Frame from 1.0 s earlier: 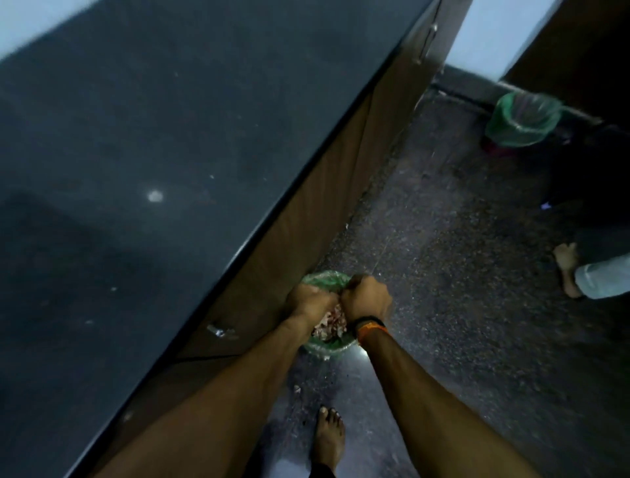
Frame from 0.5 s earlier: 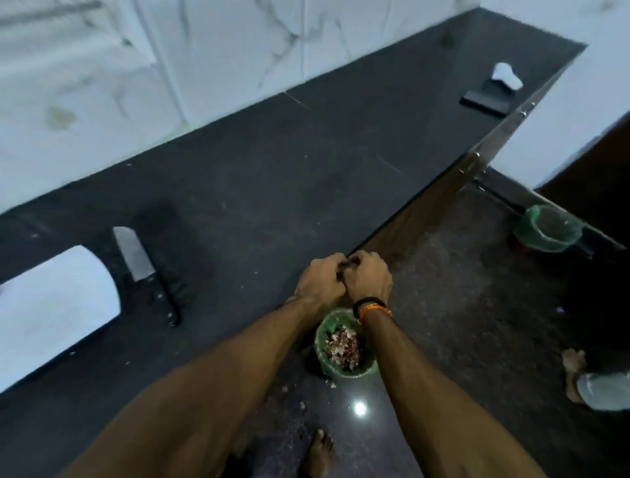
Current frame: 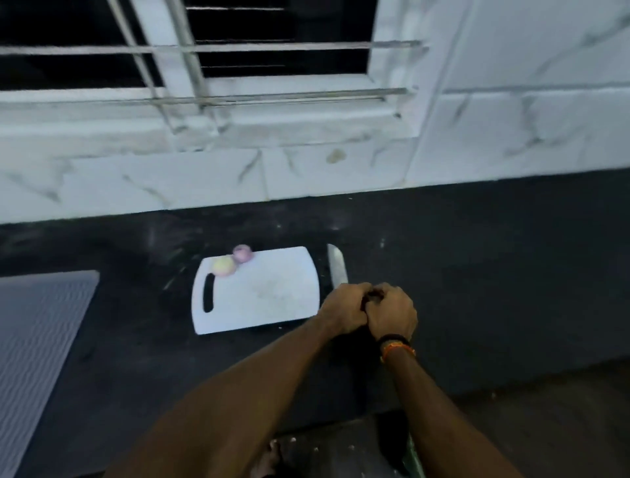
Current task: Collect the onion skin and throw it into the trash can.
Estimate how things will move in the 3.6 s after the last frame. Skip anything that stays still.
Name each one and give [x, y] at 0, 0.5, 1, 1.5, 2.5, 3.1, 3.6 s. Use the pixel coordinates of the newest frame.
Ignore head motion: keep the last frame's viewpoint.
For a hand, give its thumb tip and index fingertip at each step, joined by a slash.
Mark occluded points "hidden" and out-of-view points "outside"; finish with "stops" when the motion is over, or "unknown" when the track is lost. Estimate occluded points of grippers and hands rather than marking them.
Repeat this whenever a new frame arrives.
pale yellowish peeled onion: [223, 266] [223, 266] [222, 264] [231, 268] [249, 282] stops
purple peeled onion: [242, 253] [242, 253] [242, 253] [247, 258] [271, 275] stops
left hand: [370, 310]/[370, 300] [255, 279]/[256, 276] [227, 278]/[211, 254] [237, 279]/[226, 262] [257, 303]/[236, 268] [260, 312]/[239, 276] [260, 309]/[241, 275]
right hand: [374, 297]/[371, 293] [265, 280]/[261, 276] [244, 265]/[245, 241] [246, 265]/[249, 249] [270, 291]/[288, 270] [283, 299]/[299, 279] [345, 313]/[347, 293]

